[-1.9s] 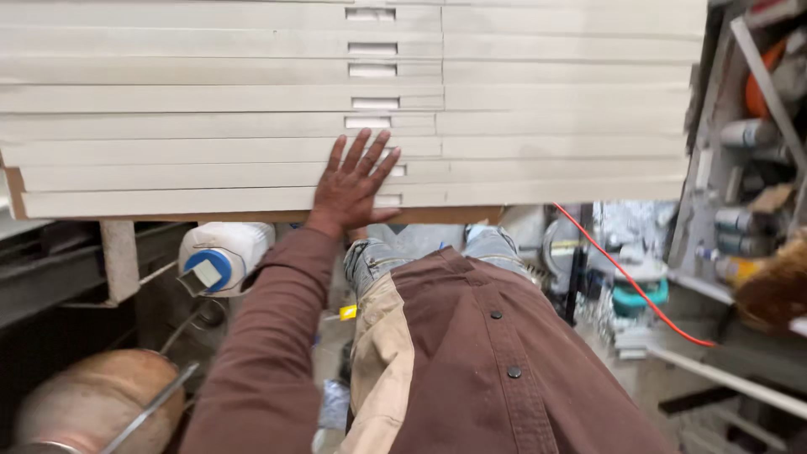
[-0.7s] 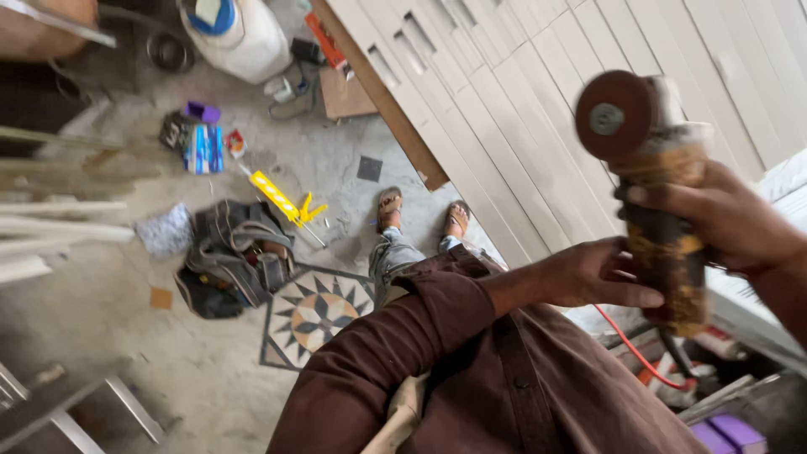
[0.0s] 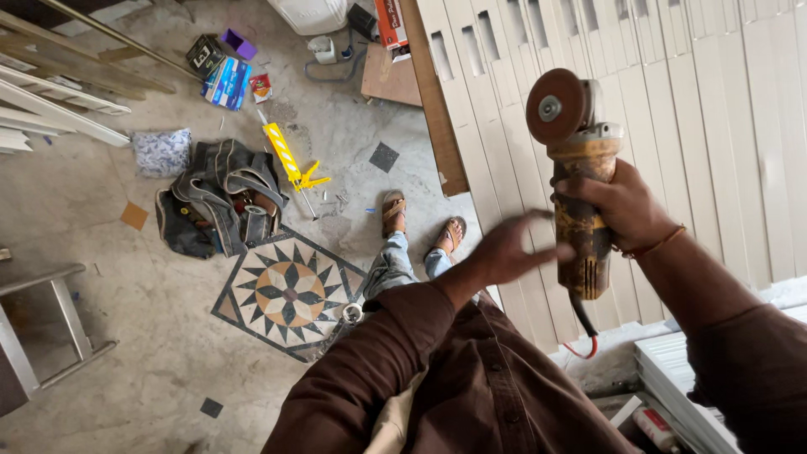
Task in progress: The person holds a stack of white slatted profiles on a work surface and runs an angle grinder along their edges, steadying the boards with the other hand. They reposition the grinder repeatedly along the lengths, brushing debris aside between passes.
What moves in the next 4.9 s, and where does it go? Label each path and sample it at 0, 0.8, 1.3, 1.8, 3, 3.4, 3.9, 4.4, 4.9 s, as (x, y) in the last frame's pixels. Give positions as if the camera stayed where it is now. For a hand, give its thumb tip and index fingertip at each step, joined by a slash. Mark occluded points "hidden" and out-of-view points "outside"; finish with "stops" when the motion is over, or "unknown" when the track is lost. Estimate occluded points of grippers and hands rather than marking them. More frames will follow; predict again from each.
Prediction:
worn yellow angle grinder: (580, 180) (499, 150) (487, 154) (506, 143) (487, 155) (484, 156) (482, 157) (475, 156) (473, 157)
left hand: (563, 248)/(544, 205) (487, 183)/(443, 149) (469, 179)/(403, 149) (486, 172)/(427, 126) (465, 169)/(448, 171) (463, 171)/(447, 172) stops
right hand: (569, 186)/(563, 175) (482, 159)/(488, 147) (471, 162)/(477, 150) (494, 154)/(490, 137) (470, 165)/(477, 151) (468, 167)/(474, 153) (465, 168)/(473, 152) (459, 167)/(464, 154) (457, 168)/(463, 154)

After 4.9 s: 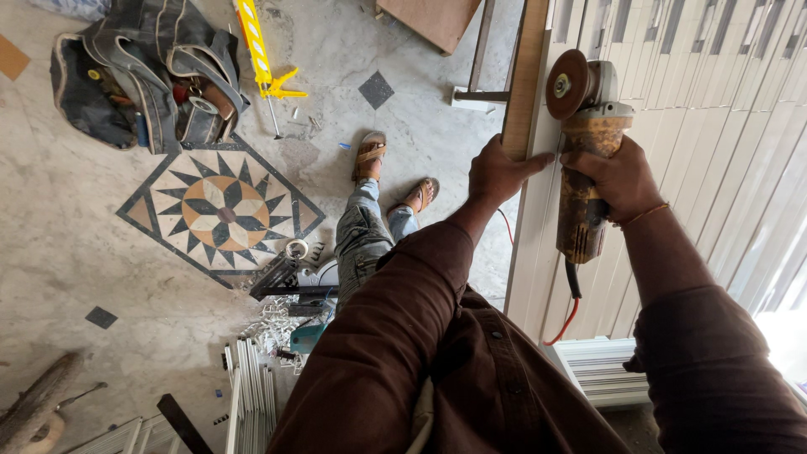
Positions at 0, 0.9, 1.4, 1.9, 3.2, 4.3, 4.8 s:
worn yellow angle grinder: (589, 154) (589, 154) (588, 154) (589, 154) (596, 134) (601, 116) (611, 152)
right hand: (569, 161)/(572, 144) (569, 161)/(571, 145) (569, 159)/(570, 144) (570, 160)/(572, 145) (578, 142)/(579, 129) (582, 123)/(583, 109) (593, 158)/(592, 142)

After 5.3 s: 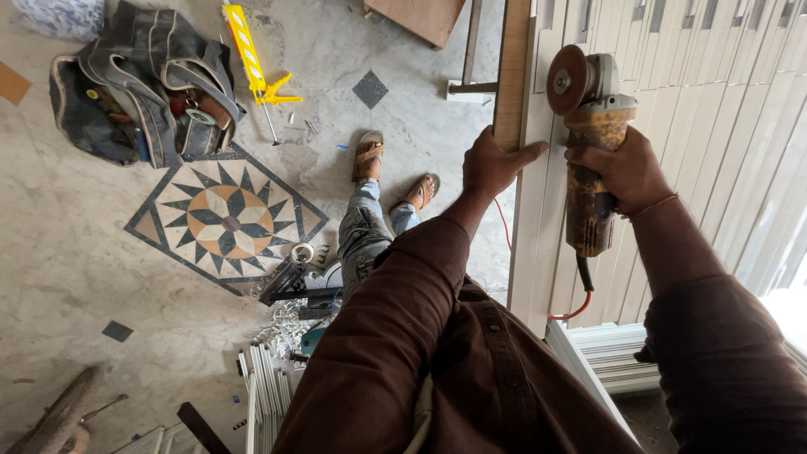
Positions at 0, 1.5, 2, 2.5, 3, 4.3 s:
worn yellow angle grinder: (594, 148) (593, 143) (593, 143) (596, 135) (595, 127) (596, 119)
right hand: (574, 155)/(576, 139) (574, 152)/(575, 139) (573, 151)/(575, 136) (575, 142)/(575, 129) (576, 135)/(575, 122) (578, 126)/(577, 112)

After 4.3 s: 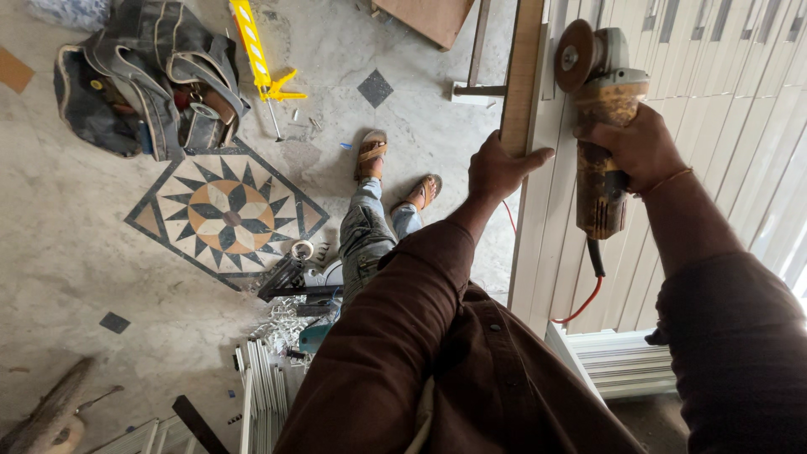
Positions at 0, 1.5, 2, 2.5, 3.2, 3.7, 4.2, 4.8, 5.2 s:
worn yellow angle grinder: (604, 126) (641, 168) (639, 168) (639, 168) (638, 168) (638, 169) (639, 169) (640, 168) (641, 161)
left hand: (551, 154)/(507, 139) (580, 164)/(499, 104) stops
right hand: (586, 133)/(585, 119) (624, 175)/(623, 159) (621, 175)/(622, 160) (620, 175)/(621, 160) (619, 173)/(619, 159) (619, 174)/(620, 160) (619, 175)/(621, 160) (620, 174)/(621, 160) (622, 167)/(623, 153)

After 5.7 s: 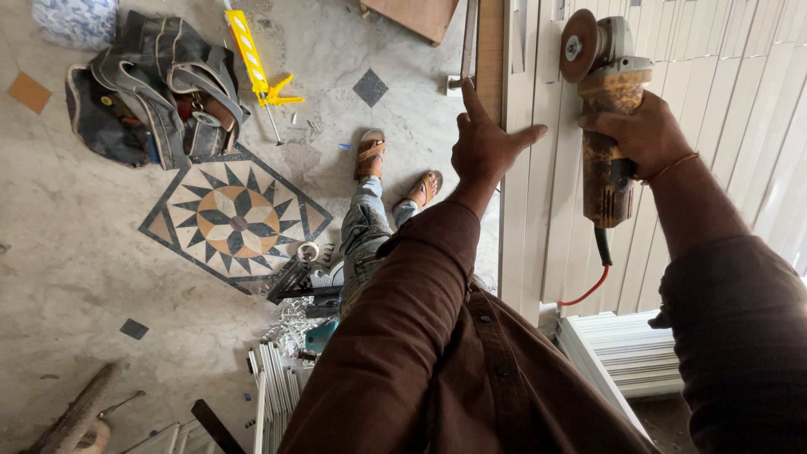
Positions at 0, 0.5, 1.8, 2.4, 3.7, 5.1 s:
worn yellow angle grinder: (609, 116) (609, 108) (615, 99) (607, 123) (620, 94) (599, 135)
right hand: (589, 123)/(594, 111) (589, 116)/(592, 105) (598, 105)/(597, 91) (589, 128)/(590, 113) (605, 102)/(603, 86) (578, 144)/(582, 126)

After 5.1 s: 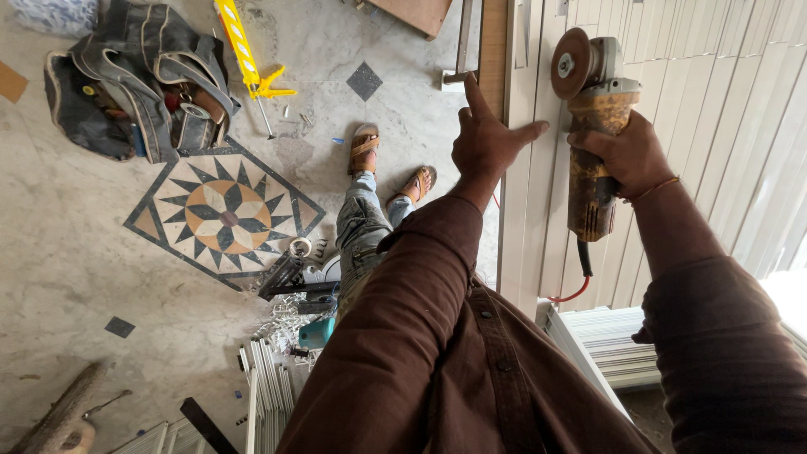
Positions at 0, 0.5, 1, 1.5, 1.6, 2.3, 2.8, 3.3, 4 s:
worn yellow angle grinder: (596, 132) (598, 132) (597, 130) (597, 128) (597, 128) (596, 125) (599, 120) (601, 113) (601, 106)
right hand: (576, 141)/(580, 123) (577, 141)/(580, 123) (579, 138)/(581, 123) (578, 137)/(580, 123) (578, 137)/(579, 123) (577, 135)/(578, 121) (581, 129)/(582, 116) (583, 122)/(583, 107) (582, 114)/(583, 101)

